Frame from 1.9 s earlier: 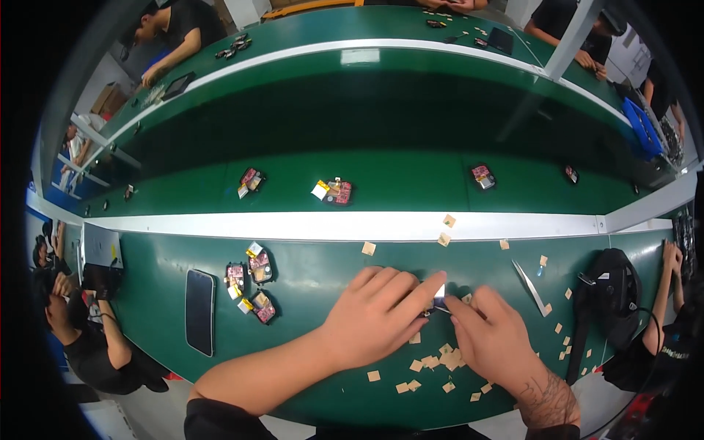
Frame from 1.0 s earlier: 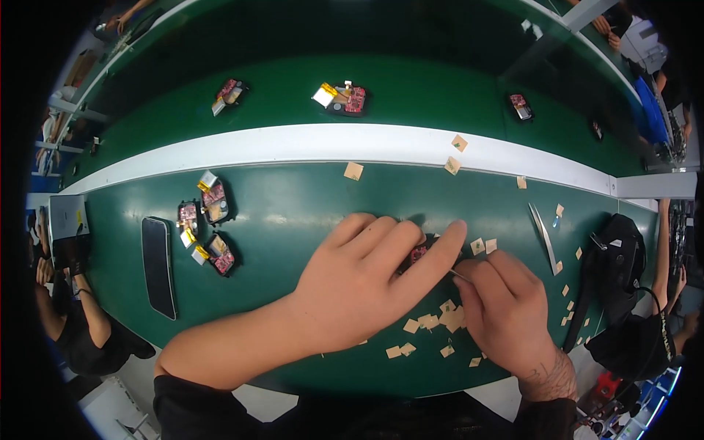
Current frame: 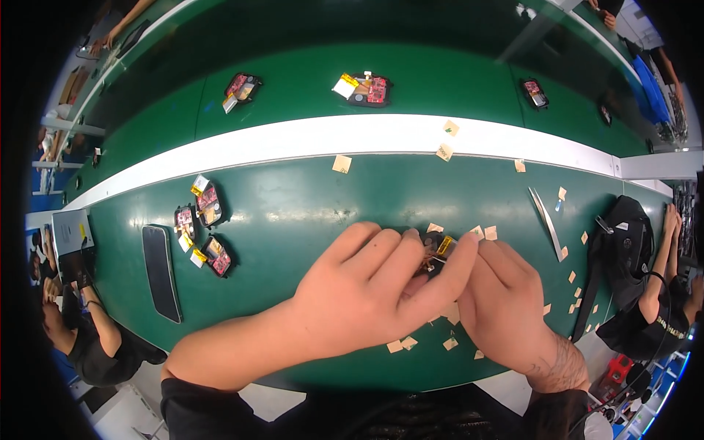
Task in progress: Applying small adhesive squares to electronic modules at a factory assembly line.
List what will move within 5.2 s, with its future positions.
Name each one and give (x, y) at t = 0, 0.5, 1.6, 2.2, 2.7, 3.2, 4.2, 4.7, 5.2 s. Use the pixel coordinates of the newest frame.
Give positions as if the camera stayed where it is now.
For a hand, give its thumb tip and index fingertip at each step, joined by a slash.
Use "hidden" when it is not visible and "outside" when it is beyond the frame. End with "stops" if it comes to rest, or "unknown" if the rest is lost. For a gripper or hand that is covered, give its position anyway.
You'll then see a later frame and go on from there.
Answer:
black electronic module with red board and battery: (431, 257) (423, 243) (447, 250) (443, 260) (435, 252) (442, 252) stops
dark metal tweezers: (467, 264) (469, 263) (479, 253) (463, 276) (484, 271) (491, 274) (466, 265) (463, 269) (468, 260)
left hand: (413, 268)/(462, 236) (403, 272)/(440, 211) (406, 273)/(440, 208) (418, 282)/(451, 229) (407, 282)/(420, 265) (403, 276)/(429, 260) (400, 273)/(422, 257) (407, 273)/(422, 252) (412, 276)/(425, 251)
right hand: (464, 283)/(454, 263) (462, 266)/(469, 262) (468, 262)/(470, 244) (458, 275)/(439, 256) (463, 280)/(453, 256) (465, 270)/(455, 240) (447, 267)/(442, 242) (445, 266)/(436, 240) (449, 262)/(442, 240)

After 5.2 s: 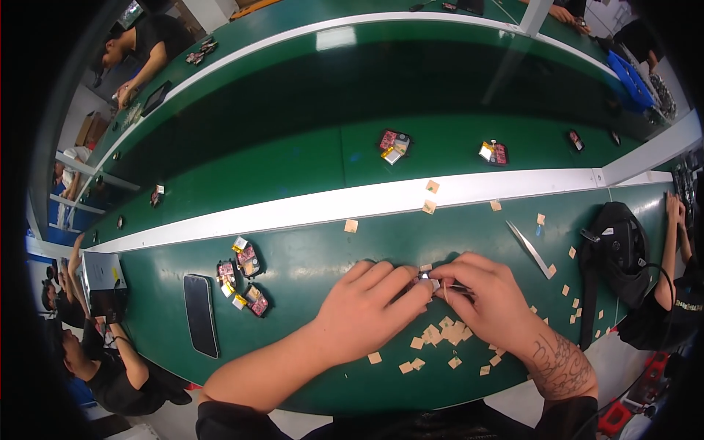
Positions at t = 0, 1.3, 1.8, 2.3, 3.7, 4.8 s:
black electronic module with red board and battery: (421, 282) (431, 302) (501, 314) (521, 142) (570, 127) (570, 127)
black electronic module with red board and battery: (495, 153) (495, 153) (495, 153) (495, 153) (433, 265) (445, 273)
dark metal tweezers: (460, 289) (468, 276) (468, 279) hidden hidden (468, 285)
left hand: (415, 308)/(422, 286) (417, 310)/(427, 291) (424, 295)/(428, 274) (485, 137)/(473, 143) (424, 287)/(433, 232) (430, 300)/(460, 257)
right hand: (444, 293)/(436, 276) (456, 276)/(450, 264) (449, 280)/(455, 270) (487, 249)/(510, 221) (460, 282)/(440, 264) (468, 286)/(462, 275)

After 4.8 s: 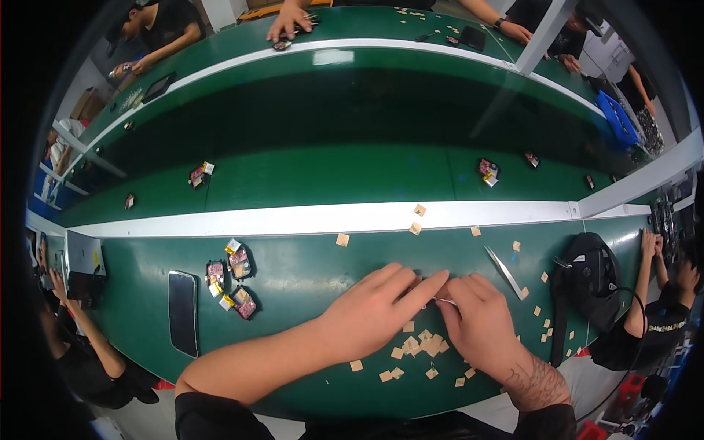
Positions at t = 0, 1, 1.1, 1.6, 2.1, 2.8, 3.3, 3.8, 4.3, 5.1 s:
black electronic module with red board and battery: (427, 288) (423, 289) (424, 291) (426, 297) (425, 294) (423, 300) (425, 299) (421, 302) (418, 295) (482, 225)
dark metal tweezers: (447, 301) (449, 298) (453, 295) (455, 290) (462, 294) (452, 309) (459, 300) hidden hidden hidden
small tan adhesive backing square: hidden hidden hidden hidden hidden (441, 315) (448, 300) (461, 288) (460, 279) (477, 252)
left hand: (411, 313)/(441, 275) (409, 311)/(436, 268) (410, 311)/(435, 266) (412, 315)/(435, 273) (408, 320)/(423, 301) (410, 319)/(418, 298) (414, 318)/(423, 297) (414, 317)/(420, 298) (407, 320)/(418, 302) (412, 212)/(416, 201)
right hand: (446, 302)/(442, 292) (438, 297)/(440, 285) (440, 292)/(443, 283) (437, 293)/(436, 278) (448, 300)/(436, 287) (435, 308)/(428, 290) (440, 302)/(433, 287) (435, 298)/(430, 285) (443, 288)/(442, 269) (460, 261)/(476, 235)

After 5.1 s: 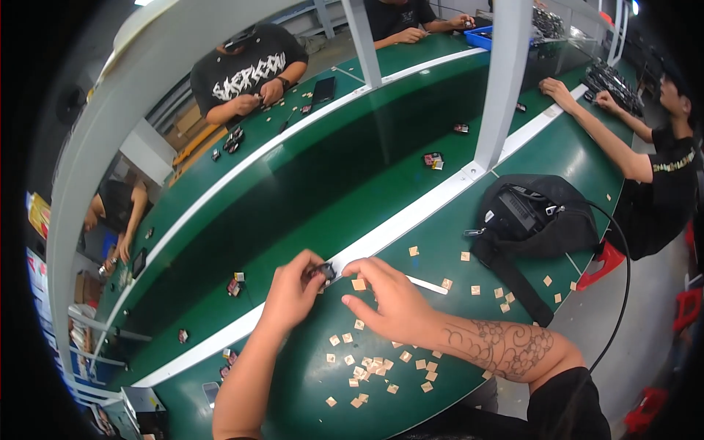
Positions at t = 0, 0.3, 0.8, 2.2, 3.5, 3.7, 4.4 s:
black electronic module with red board and battery: (322, 273) (327, 185) (351, 198) stops
black electronic module with red board and battery: (433, 161) (433, 161) (434, 158) (344, 328) (356, 334) stops
left hand: (320, 276)/(317, 268) (352, 204)/(345, 193) (433, 167)/(437, 139) (342, 352)/(342, 309) (349, 348)/(341, 332) stops
right hand: (348, 299)/(349, 273) (341, 306)/(343, 300) (340, 352)/(340, 345) (379, 337)/(364, 328) (366, 332)/(352, 324) (368, 334)/(356, 326) (362, 326)/(354, 320)

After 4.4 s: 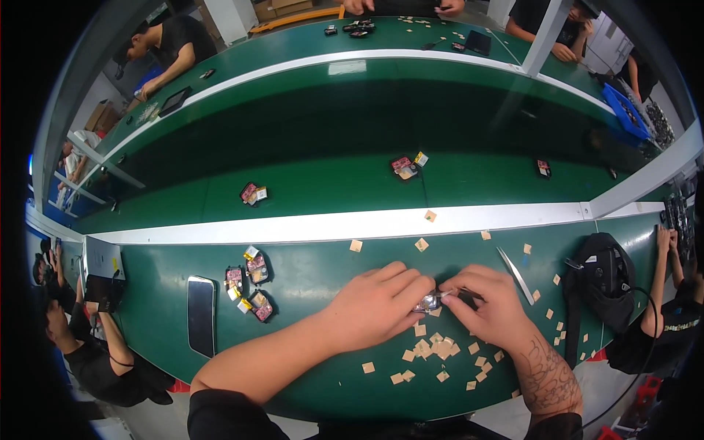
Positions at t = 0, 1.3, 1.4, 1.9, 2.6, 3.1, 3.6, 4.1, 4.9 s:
dark metal tweezers: (464, 296) (460, 299) (457, 301) (452, 303) (452, 302) (447, 304) (445, 304) (436, 306) (460, 294)
left hand: (417, 316)/(426, 290) (409, 315)/(420, 304) (409, 315)/(419, 304) (416, 318)/(425, 300) (419, 318)/(421, 300) (416, 316)/(418, 298) (417, 319)/(421, 297) (419, 319)/(418, 302) (418, 319)/(422, 303)
right hand: (449, 296)/(446, 286) (446, 301)/(438, 290) (444, 302)/(437, 291) (437, 305)/(433, 289) (438, 302)/(433, 293) (436, 300)/(428, 295) (438, 302)/(429, 265) (437, 308)/(432, 266) (447, 287)/(443, 271)

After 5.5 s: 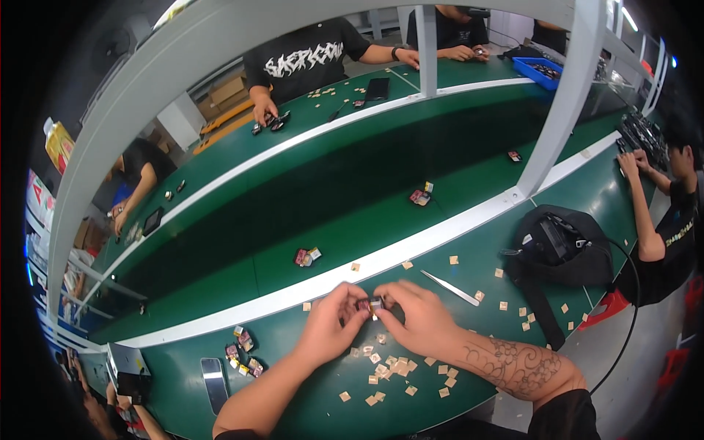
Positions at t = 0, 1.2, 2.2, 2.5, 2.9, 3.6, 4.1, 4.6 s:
black electronic module with red board and battery: (368, 305) (409, 198) stops
black electronic module with red board and battery: (420, 196) (365, 257) (368, 308) (364, 319) (379, 315) (373, 327) (378, 325) (375, 321)
left hand: (369, 314)/(366, 300) (370, 273)/(372, 234) (362, 331)/(376, 299) (365, 332)/(363, 293) (371, 342)/(378, 302) (379, 344)/(369, 299) (375, 341)/(375, 325) (376, 342)/(377, 326)
right hand: (380, 313)/(380, 295) (369, 295)/(369, 288) (392, 318)/(388, 311) (391, 307)/(389, 302) (387, 314)/(388, 304) (389, 319)/(380, 309) (394, 319)/(382, 312) (393, 317)/(384, 306)

